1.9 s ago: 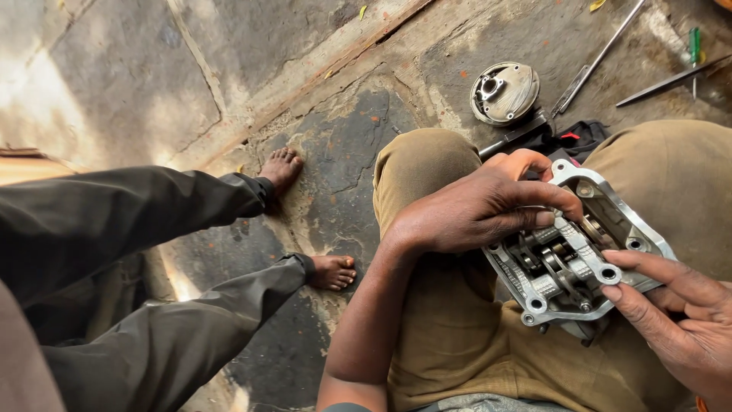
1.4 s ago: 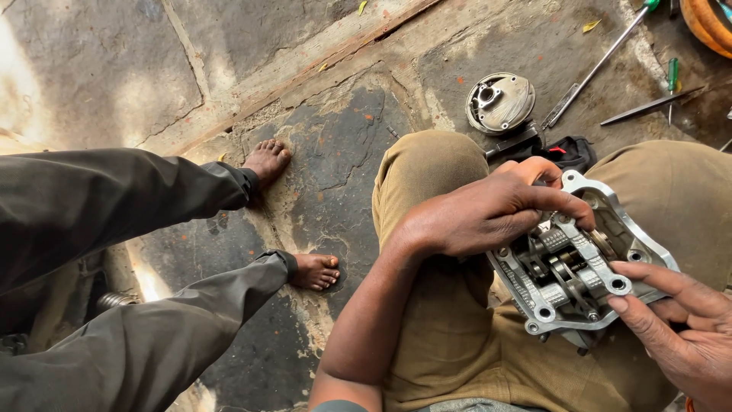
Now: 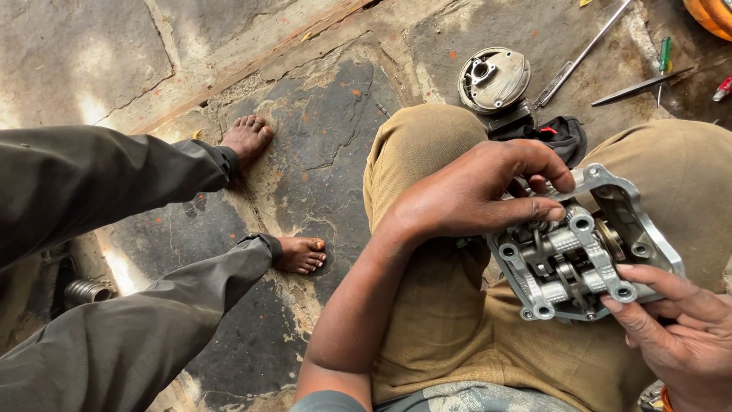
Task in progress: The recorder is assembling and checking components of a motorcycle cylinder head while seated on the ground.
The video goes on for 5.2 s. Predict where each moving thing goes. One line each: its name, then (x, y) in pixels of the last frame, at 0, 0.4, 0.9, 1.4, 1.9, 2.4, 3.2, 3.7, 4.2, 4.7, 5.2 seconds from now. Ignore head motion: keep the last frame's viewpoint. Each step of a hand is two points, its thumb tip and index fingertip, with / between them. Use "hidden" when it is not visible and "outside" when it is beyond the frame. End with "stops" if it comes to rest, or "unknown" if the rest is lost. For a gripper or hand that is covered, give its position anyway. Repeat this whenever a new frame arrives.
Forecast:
aluminium cylinder head: (583, 245) (587, 241) (586, 239) (588, 237) (582, 237) (588, 231) (611, 182) (618, 176) (589, 172) (584, 176) (595, 177)
left hand: (560, 214)/(572, 186) (569, 186)/(565, 166) (559, 184)/(563, 168) (561, 185)/(567, 166) (562, 189)/(571, 164) (630, 183)/(625, 164) (625, 116)/(627, 99) (591, 180)/(568, 159) (559, 166)/(534, 163) (548, 170)/(528, 173) (538, 173)/(536, 162)
right hand: (614, 296)/(625, 265) (620, 286)/(631, 255) (620, 282)/(634, 250) (621, 277)/(634, 248) (600, 277)/(615, 249) (571, 294)/(590, 266) (509, 291)/(573, 203) (572, 284)/(600, 230) (613, 166)/(656, 111) (623, 161)/(651, 117) (639, 162)/(675, 111)

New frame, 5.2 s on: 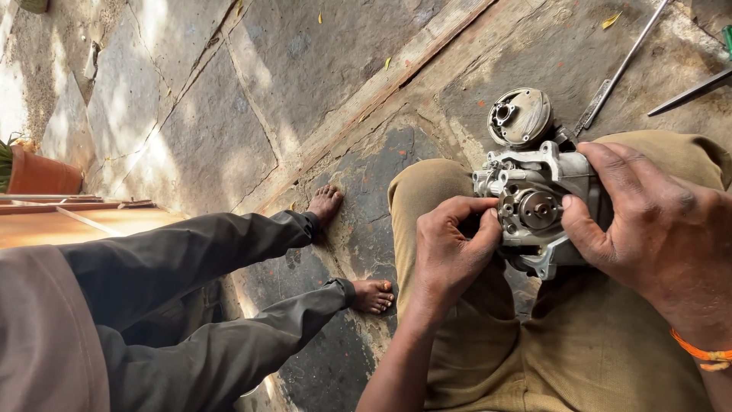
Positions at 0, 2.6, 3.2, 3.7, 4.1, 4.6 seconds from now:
aluminium cylinder head: (540, 208) (405, 264) (461, 253) (514, 238) (539, 239) (540, 239)
left hand: (491, 211)/(494, 200) (369, 255)/(368, 240) (425, 246)/(417, 232) (481, 226)/(471, 220) (502, 228)/(495, 218) (502, 227)/(494, 219)
right hand: (571, 191)/(593, 141) (633, 321)/(626, 314) (706, 284)/(700, 265) (693, 261)/(690, 255) outside outside

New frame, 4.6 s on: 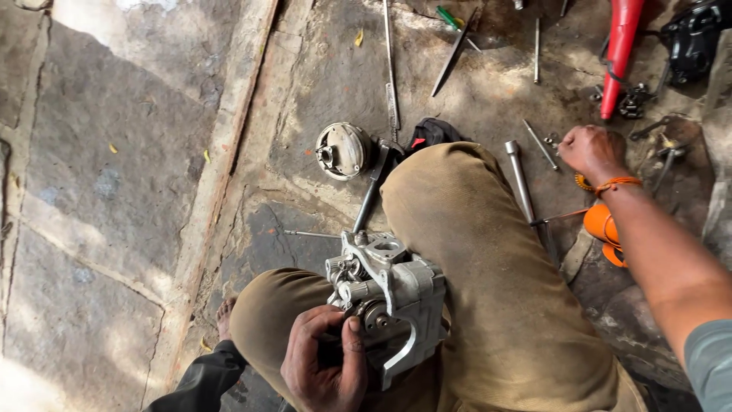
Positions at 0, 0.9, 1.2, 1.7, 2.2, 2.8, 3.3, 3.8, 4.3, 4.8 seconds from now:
aluminium cylinder head: (389, 303) (381, 304) (379, 304) (375, 300) (370, 301) (367, 299) (361, 301) (342, 292) (357, 298) (367, 305)
small metal ring-ended tool: hidden hidden (548, 105) (546, 120) (566, 126) (563, 125) (563, 125) (563, 125) (563, 125) hidden
left hand: (351, 316)/(339, 316) (342, 318)/(332, 319) (341, 320)/(329, 322) (338, 317)/(327, 322) (333, 318)/(319, 320) (329, 318)/(318, 319) (322, 312)/(314, 314) (305, 321)/(293, 322) (321, 324)/(308, 323) (391, 334)/(385, 341)
right hand: (563, 143)/(567, 143) (542, 129)/(546, 116) (540, 126)/(544, 118) (539, 135)/(540, 130) (554, 140)/(557, 137) (551, 147)/(553, 143) (497, 162)/(497, 154) (394, 372)/(370, 355) (408, 382)/(385, 356) (427, 365)/(418, 317)

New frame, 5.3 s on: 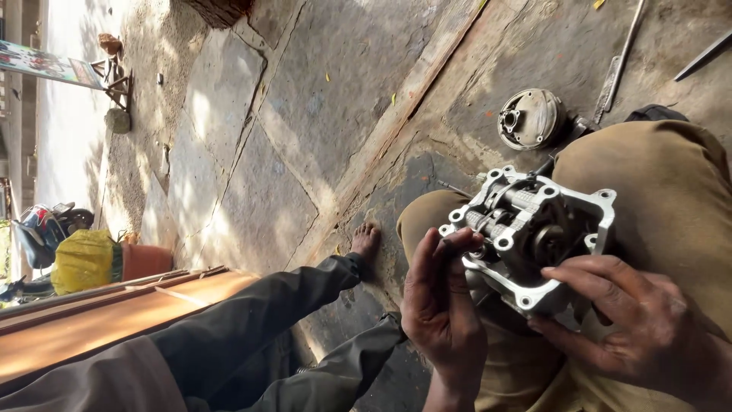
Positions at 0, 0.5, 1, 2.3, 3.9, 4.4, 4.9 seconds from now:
aluminium cylinder head: (531, 240) (565, 271) (550, 273) (578, 264) hidden (610, 257) (595, 260)
small dark metal retainer plate: hidden hidden hidden (489, 209) (481, 220) (486, 229) (493, 235)
left hand: (454, 264)/(432, 230) (488, 252)/(490, 228) (484, 236)/(483, 213) (491, 220)/(483, 198) (485, 251)/(466, 201) (485, 244)/(480, 216) (488, 246)/(488, 236)
right hand: (543, 326)/(552, 268) (551, 376)/(512, 339) (626, 320)/(609, 297) (663, 309)/(689, 303) unknown

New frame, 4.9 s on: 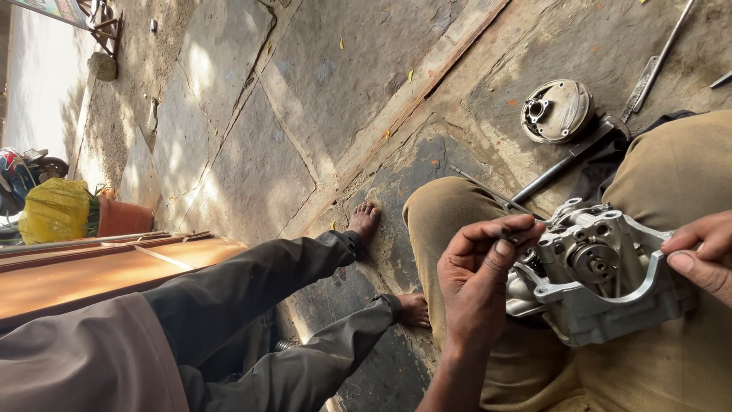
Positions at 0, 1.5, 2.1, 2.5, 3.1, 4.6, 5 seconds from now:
aluminium cylinder head: (600, 272) (594, 271) (587, 273) stops
small dark metal retainer plate: (511, 232) (568, 230) (556, 228) (559, 229) (562, 233) (590, 273) (593, 276)
left hand: (504, 243)/(506, 232) (559, 245)/(557, 227) (536, 243)/(537, 221) (540, 238)/(547, 222) (554, 236)/(549, 224) (584, 288)/(569, 264) (573, 298)/(571, 271)
right hand: (679, 253)/(689, 265) (616, 239)/(609, 217) (583, 233)/(590, 223) (582, 234)/(591, 218) (576, 235)/(585, 216) (617, 282)/(627, 268) (623, 285)/(614, 260)

